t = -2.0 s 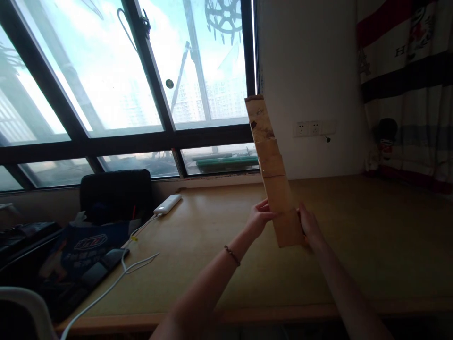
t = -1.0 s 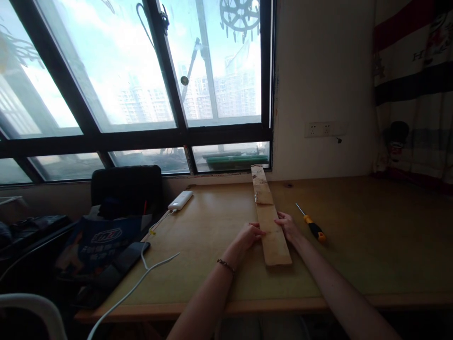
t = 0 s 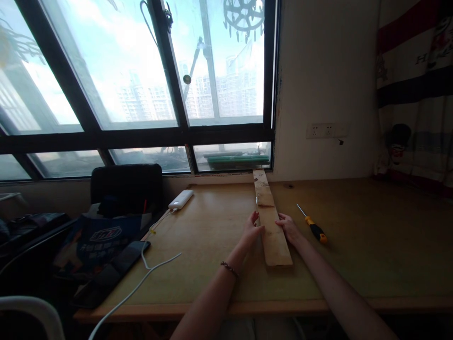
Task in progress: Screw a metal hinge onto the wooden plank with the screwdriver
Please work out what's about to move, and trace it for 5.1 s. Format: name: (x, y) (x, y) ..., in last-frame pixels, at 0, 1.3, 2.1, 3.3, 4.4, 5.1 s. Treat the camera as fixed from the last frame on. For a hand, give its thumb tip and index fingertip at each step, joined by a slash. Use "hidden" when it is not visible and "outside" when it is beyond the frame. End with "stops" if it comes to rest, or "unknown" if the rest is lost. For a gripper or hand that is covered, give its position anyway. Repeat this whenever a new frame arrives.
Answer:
yellow and black screwdriver: (312, 225) (312, 225) hidden (261, 173) (266, 177) (261, 177)
small wooden piece: (265, 196) (265, 198) hidden (247, 202) stops
left hand: (265, 227)/(258, 211) (260, 210)/(258, 201) unknown
right hand: (276, 224)/(272, 214) (276, 202)/(275, 197) (295, 205)/(292, 200) (264, 179)/(262, 169) (263, 174)/(267, 183) (257, 181)/(262, 181)

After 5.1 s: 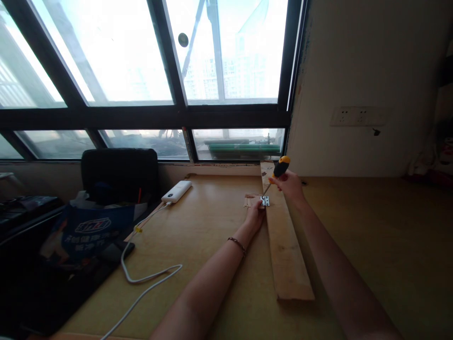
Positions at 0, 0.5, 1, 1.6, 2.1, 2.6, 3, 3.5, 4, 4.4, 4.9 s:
yellow and black screwdriver: (277, 175) (281, 175) (288, 176) (286, 177) (285, 177) stops
right hand: (269, 178)/(275, 178) (274, 179)/(276, 172) (283, 171)/(288, 173) (280, 175)/(284, 178) (277, 175)/(283, 178) (270, 182)/(277, 177) (267, 178)/(277, 177) (274, 183)/(278, 179) (274, 182)/(277, 177) (272, 177)/(280, 174) (272, 176)/(284, 169)

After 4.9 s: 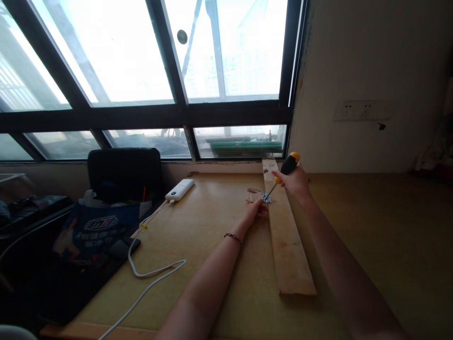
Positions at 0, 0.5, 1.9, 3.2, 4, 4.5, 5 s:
yellow and black screwdriver: (283, 172) (285, 172) (319, 222) stops
right hand: (273, 173)/(285, 166) (275, 172)/(282, 172) (264, 207)/(266, 184) (264, 205)/(265, 191) stops

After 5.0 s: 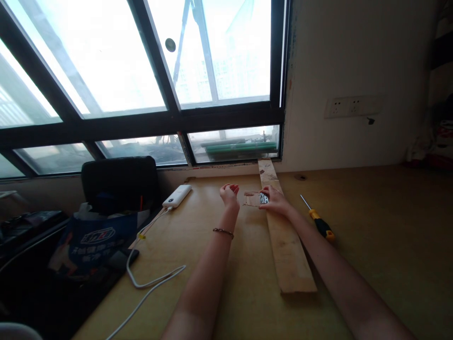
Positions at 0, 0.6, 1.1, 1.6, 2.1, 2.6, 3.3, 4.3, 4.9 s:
left hand: (230, 185)/(231, 184) (260, 195)/(260, 194) (260, 193)/(259, 193) (262, 194)/(260, 192) (261, 194)/(260, 194) (240, 189)/(242, 192) (213, 210)/(211, 204) (202, 213)/(201, 213) (204, 210)/(202, 209)

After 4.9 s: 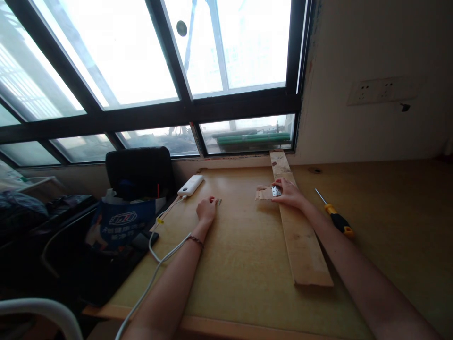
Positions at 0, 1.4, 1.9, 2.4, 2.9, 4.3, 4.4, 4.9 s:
yellow and black screwdriver: (333, 213) (333, 213) (333, 213) (333, 213) (333, 213) (310, 165) (311, 153) (298, 158)
small wooden piece: (265, 194) hidden (206, 203) (222, 203) stops
small metal screw: (217, 201) (234, 196) stops
right hand: (273, 200)/(274, 184) (272, 200)/(275, 179) (272, 199)/(274, 182) (272, 199)/(273, 183) (272, 199)/(274, 180) (313, 170)/(306, 157) (307, 160)/(305, 144) (292, 154)/(295, 163)

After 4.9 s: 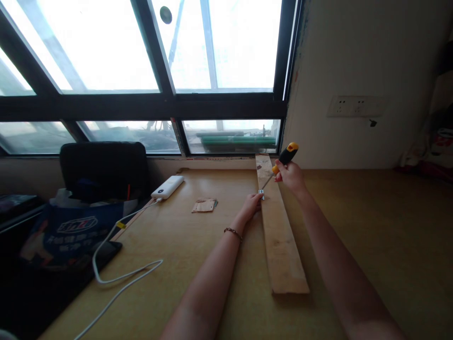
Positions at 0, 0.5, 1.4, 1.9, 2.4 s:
right hand: (275, 159)/(278, 169) (273, 162)/(277, 170) (270, 165)/(279, 169) (269, 170)/(275, 166) (272, 170)/(276, 165)

